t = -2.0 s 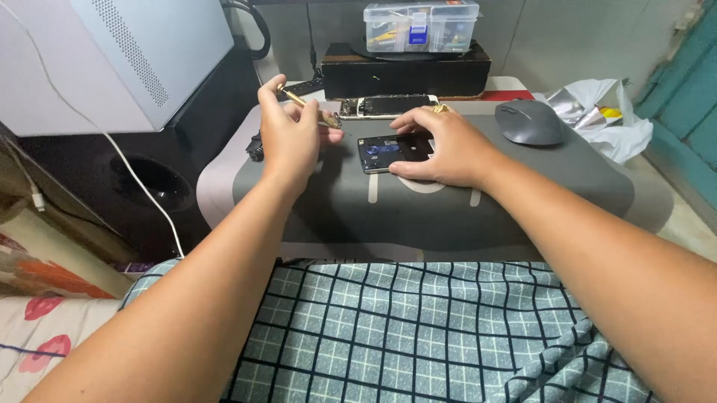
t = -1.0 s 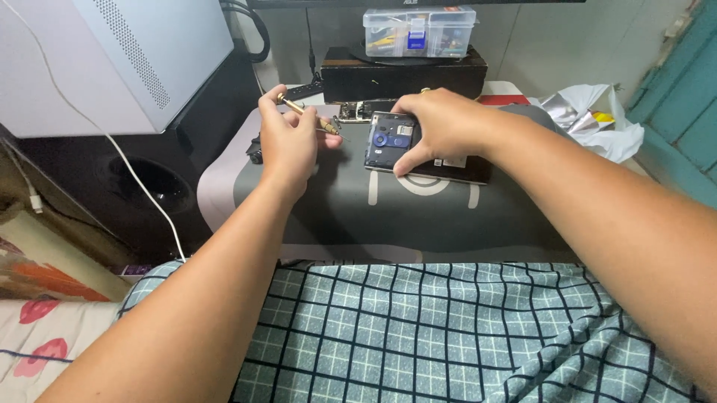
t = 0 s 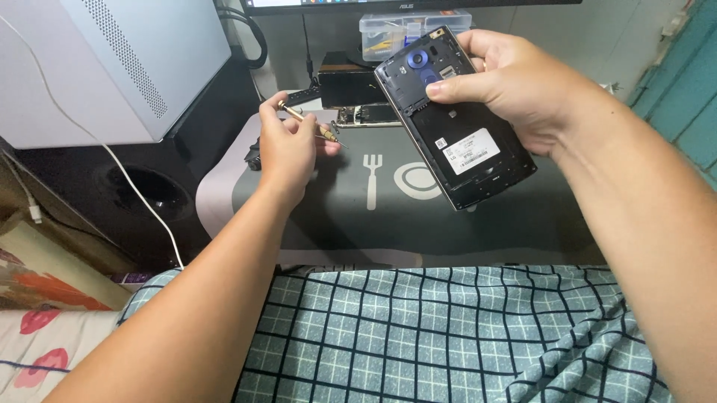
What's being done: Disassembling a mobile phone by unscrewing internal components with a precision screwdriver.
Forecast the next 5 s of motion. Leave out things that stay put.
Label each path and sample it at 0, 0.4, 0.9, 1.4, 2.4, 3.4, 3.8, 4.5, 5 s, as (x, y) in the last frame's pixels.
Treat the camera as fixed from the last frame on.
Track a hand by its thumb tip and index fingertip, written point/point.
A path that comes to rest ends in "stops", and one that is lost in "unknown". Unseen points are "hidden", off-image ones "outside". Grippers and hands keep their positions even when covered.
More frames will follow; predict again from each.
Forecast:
black smartphone with back cover removed: (455, 119) (448, 122) (450, 130) (454, 131) (439, 127) (416, 158) (407, 156) stops
gold precision screwdriver: (308, 122) (309, 121) (310, 122) (311, 122) (311, 123) (307, 122) (307, 120) (264, 102) (272, 105)
left hand: (305, 117)/(289, 98) (306, 118)/(290, 98) (308, 118)/(291, 98) (309, 117)/(292, 98) (309, 117)/(294, 99) (303, 117)/(277, 99) (303, 116)/(278, 98) (270, 101)/(250, 70) (274, 107)/(258, 78)
right hand: (432, 93)/(428, 62) (427, 96)/(424, 66) (429, 84)/(428, 74) (440, 80)/(456, 80) (443, 77)/(453, 75) (431, 156)/(454, 138) (383, 154)/(389, 141) (372, 173)/(379, 145) (379, 158)/(379, 147)

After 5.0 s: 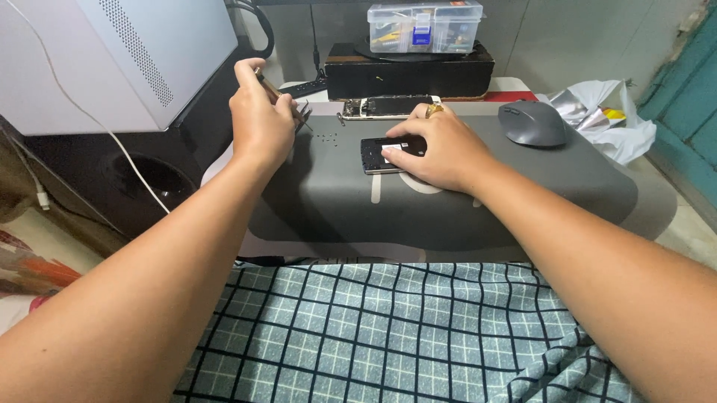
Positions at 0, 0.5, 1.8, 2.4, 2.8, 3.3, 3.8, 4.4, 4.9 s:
gold precision screwdriver: (279, 96) (292, 95) (359, 115) (362, 115) (365, 114) (347, 102) (333, 97) (341, 101) (357, 95)
left hand: (280, 98)/(265, 69) (291, 93)/(274, 62) (356, 111)/(335, 80) (361, 112)/(343, 79) (365, 114)/(347, 80) (348, 99)/(324, 63) (337, 92)/(320, 58) (342, 96)/(329, 57) (356, 98)/(362, 51)
right hand: (385, 152)/(386, 140) (393, 146)/(392, 135) (401, 144)/(399, 136) (401, 145)/(401, 142) (401, 147)/(402, 144) (383, 161)/(393, 137) (379, 169)/(378, 147) stops

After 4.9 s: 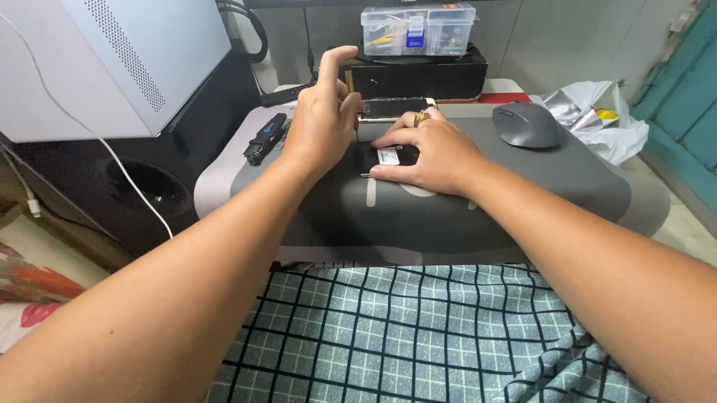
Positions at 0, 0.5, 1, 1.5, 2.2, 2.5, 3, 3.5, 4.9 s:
gold precision screwdriver: (351, 98) (354, 98) (353, 98) (356, 96) (338, 96) (301, 103) (293, 111) (325, 104) (359, 116)
left hand: (350, 101)/(355, 55) (353, 96)/(359, 54) (352, 101)/(359, 55) (347, 104)/(365, 54) (340, 99)/(331, 44) (301, 100)/(276, 70) (289, 107)/(262, 80) (322, 99)/(296, 68) (360, 115)/(343, 80)
right hand: (373, 173)/(374, 150) (373, 173)/(375, 151) (373, 172)/(375, 151) (372, 172)/(375, 151) (373, 172)/(373, 150) (374, 172)/(373, 149) (381, 155)/(380, 145) (396, 141)/(394, 131) (395, 144)/(394, 141)

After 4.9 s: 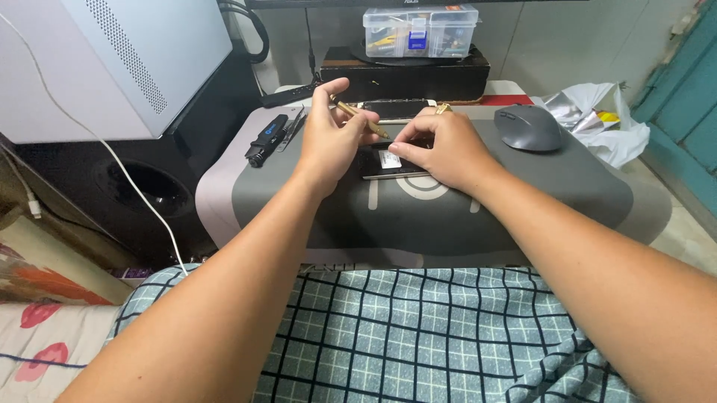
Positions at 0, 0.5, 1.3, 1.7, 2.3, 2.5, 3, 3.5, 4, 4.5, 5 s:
gold precision screwdriver: (361, 119) (362, 119) (358, 117) (358, 117) (357, 116) (352, 114) (351, 114) (351, 116) (351, 115) (327, 110) (334, 114)
left hand: (362, 117)/(345, 82) (362, 118)/(347, 82) (358, 115)/(340, 82) (357, 115)/(341, 81) (355, 113)/(338, 79) (349, 111)/(330, 79) (349, 111)/(328, 83) (348, 113)/(328, 84) (350, 112)/(329, 84) (327, 104)/(302, 76) (340, 105)/(322, 74)
right hand: (397, 147)/(396, 144) (394, 149)/(395, 144) (398, 149)/(399, 145) (399, 150)/(400, 146) (389, 159)/(394, 143) (381, 175)/(390, 144) (378, 173)/(390, 143) (378, 173)/(391, 143) (379, 176)/(390, 144) (379, 171)/(385, 151) (379, 170)/(378, 153)

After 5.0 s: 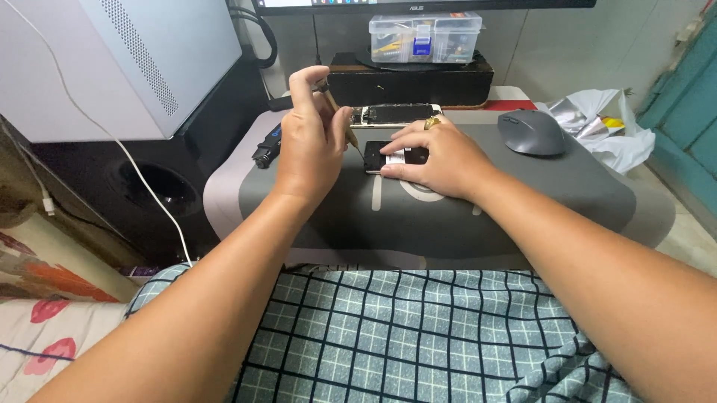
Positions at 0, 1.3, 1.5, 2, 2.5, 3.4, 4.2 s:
gold precision screwdriver: (339, 116) (349, 121) (357, 119) (366, 116) (364, 115) (357, 113) (291, 122)
left hand: (345, 108)/(328, 77) (352, 119)/(345, 85) (356, 121)/(357, 84) (367, 122)/(374, 80) (366, 126)/(372, 81) (359, 126)/(359, 74) (281, 120)/(255, 104)
right hand: (382, 172)/(382, 156) (382, 172)/(382, 156) (382, 172)/(382, 156) (386, 162)/(382, 156) (387, 162)/(383, 157) (387, 160)/(383, 155) (385, 166)/(391, 138)

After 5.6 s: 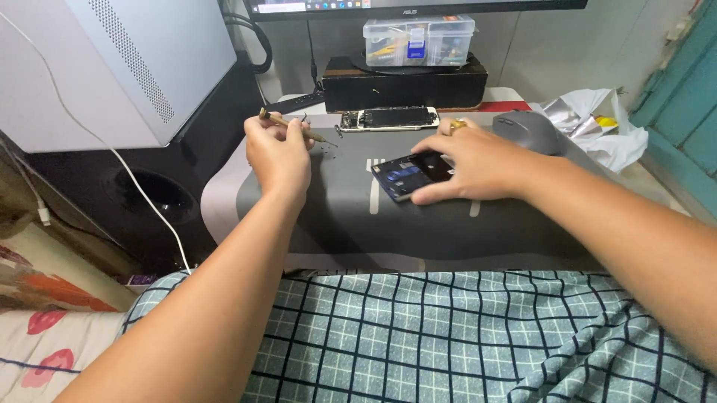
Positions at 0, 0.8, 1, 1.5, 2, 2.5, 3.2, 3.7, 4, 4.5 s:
gold precision screwdriver: (297, 129) (319, 125) (324, 130) (329, 133) (329, 134) (329, 134) (329, 131) (361, 118) stops
left hand: (292, 124)/(277, 117) (313, 117)/(286, 104) (318, 121)/(293, 106) (325, 124)/(301, 108) (326, 124)/(301, 109) (325, 124)/(299, 109) (326, 124)/(302, 104) (362, 117)/(367, 76) (359, 99)/(369, 73) (367, 93)/(374, 73)
right hand: (410, 204)/(419, 153) (386, 188)/(392, 155) stops

